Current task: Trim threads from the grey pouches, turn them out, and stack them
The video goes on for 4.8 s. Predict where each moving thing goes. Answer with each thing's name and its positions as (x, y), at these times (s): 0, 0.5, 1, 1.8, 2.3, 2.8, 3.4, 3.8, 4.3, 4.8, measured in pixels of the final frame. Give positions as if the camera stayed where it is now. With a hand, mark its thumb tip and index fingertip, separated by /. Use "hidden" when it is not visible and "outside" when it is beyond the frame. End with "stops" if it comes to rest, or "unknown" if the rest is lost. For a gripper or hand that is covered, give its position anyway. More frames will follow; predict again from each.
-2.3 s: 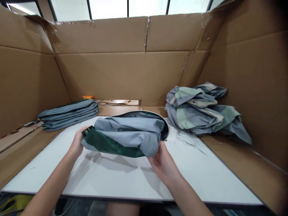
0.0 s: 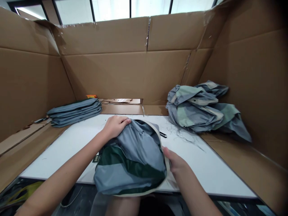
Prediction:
grey pouch with green stripe and cream zipper: (131, 159) (127, 155) (130, 148) (127, 144) (128, 147) (130, 150) (123, 160) (121, 165) (122, 165) (116, 170)
left hand: (130, 119)/(126, 127) (127, 124)/(120, 109) (110, 125)/(109, 131) (108, 127)/(110, 132) (104, 127)/(107, 135) (112, 125)/(111, 122) (150, 133)/(134, 133) (144, 123)/(132, 129) (133, 137)/(131, 136) (119, 136)/(117, 139)
right hand: (163, 150)/(151, 153) (145, 130)/(144, 135) (153, 136)/(149, 137) (167, 138)/(160, 134) (157, 143)/(149, 142) (155, 142)/(147, 146) (150, 155)/(141, 134) (146, 134)/(141, 131) (148, 144)/(143, 141) (152, 149)/(138, 154)

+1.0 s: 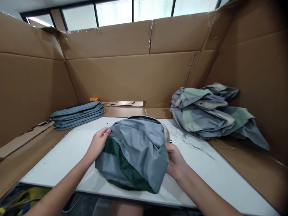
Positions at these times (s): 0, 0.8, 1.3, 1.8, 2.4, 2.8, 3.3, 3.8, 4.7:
grey pouch with green stripe and cream zipper: (133, 155) (130, 150) (130, 154) (133, 157) (125, 170) (123, 175) (124, 174) (118, 180) (124, 176)
left hand: (112, 129)/(110, 135) (109, 131)/(112, 136) (105, 131)/(108, 140) (114, 130)/(112, 125) (154, 140)/(137, 139) (148, 128)/(135, 135) (135, 143)/(134, 141) (120, 142)/(119, 145) (141, 125)/(129, 132)
right hand: (157, 143)/(153, 143) (173, 145)/(165, 140) (162, 150)/(153, 149) (160, 149)/(151, 153) (154, 165)/(144, 140) (149, 140)/(144, 136) (153, 151)/(147, 148) (156, 157)/(141, 162) (162, 185)/(148, 176)

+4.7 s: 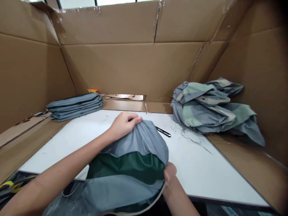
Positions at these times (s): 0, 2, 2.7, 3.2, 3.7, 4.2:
grey pouch with green stripe and cream zipper: (125, 168) (134, 140) (128, 153) (131, 156) (127, 149) (127, 148)
left hand: (143, 118)/(131, 124) (106, 113)/(105, 117) (110, 116)/(110, 116) (103, 115)/(101, 120) (96, 109)/(94, 118) (109, 110)/(111, 108)
right hand: (164, 177)/(149, 168) (142, 150)/(143, 140) (150, 146)/(142, 144) (162, 152)/(160, 149) (170, 157)/(149, 153) (151, 148)/(144, 144)

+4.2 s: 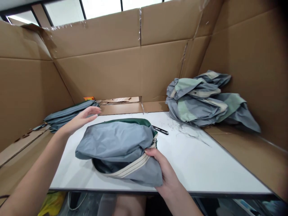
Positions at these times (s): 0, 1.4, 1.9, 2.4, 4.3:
grey pouch with green stripe and cream zipper: (122, 150) (124, 164) (124, 170) (119, 172) (118, 143)
left hand: (102, 116)/(105, 113) (140, 122)/(128, 128) (137, 120)/(128, 127) (141, 132)/(134, 137) (106, 133)/(105, 132)
right hand: (144, 148)/(139, 145) (148, 177)/(138, 158) (149, 196)/(150, 188) (145, 180)/(134, 155) (133, 174)/(121, 158)

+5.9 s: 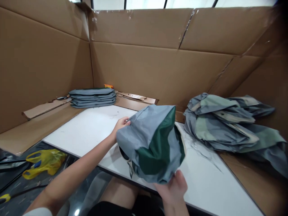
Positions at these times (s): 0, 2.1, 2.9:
grey pouch with green stripe and cream zipper: (151, 143) (140, 152) (145, 141)
left hand: (134, 122)/(132, 123) (150, 148)/(137, 138) (122, 125)/(123, 115)

